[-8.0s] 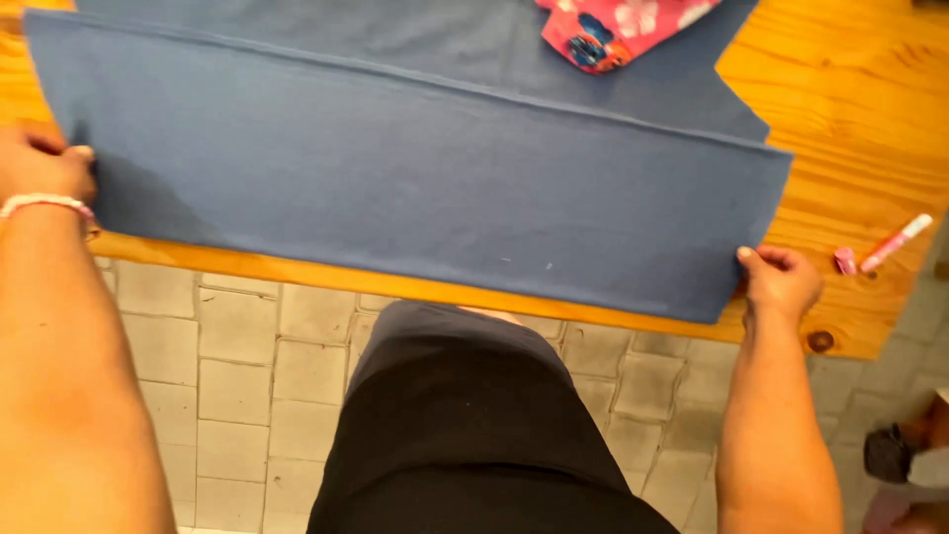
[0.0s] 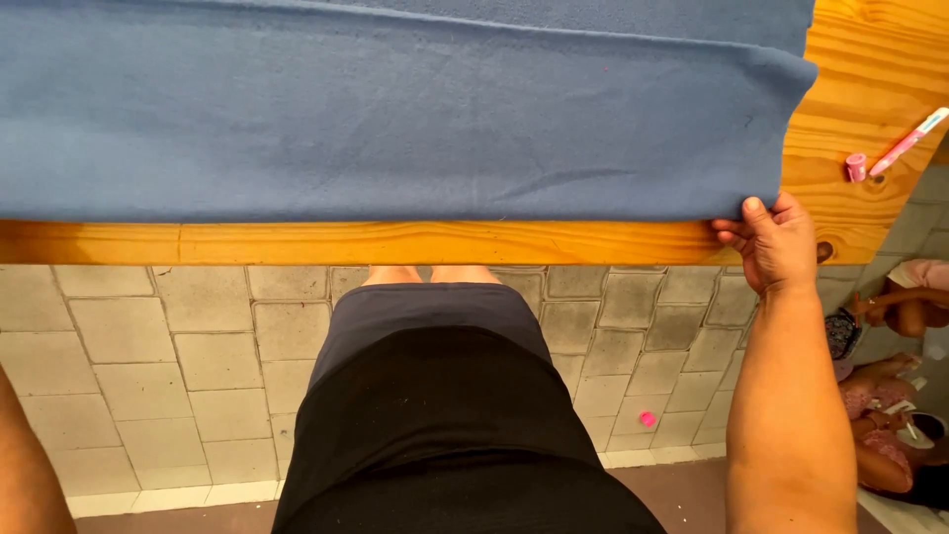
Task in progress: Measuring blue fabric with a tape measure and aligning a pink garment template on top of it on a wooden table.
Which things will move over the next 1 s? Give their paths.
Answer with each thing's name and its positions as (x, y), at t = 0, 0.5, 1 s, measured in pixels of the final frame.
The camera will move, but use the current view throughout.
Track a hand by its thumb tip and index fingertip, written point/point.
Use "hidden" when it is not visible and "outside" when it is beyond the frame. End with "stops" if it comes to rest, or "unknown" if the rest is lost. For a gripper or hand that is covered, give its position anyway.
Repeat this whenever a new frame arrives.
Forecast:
right hand: (745, 196)/(748, 192) (734, 191)/(751, 195) (723, 182)/(756, 154)

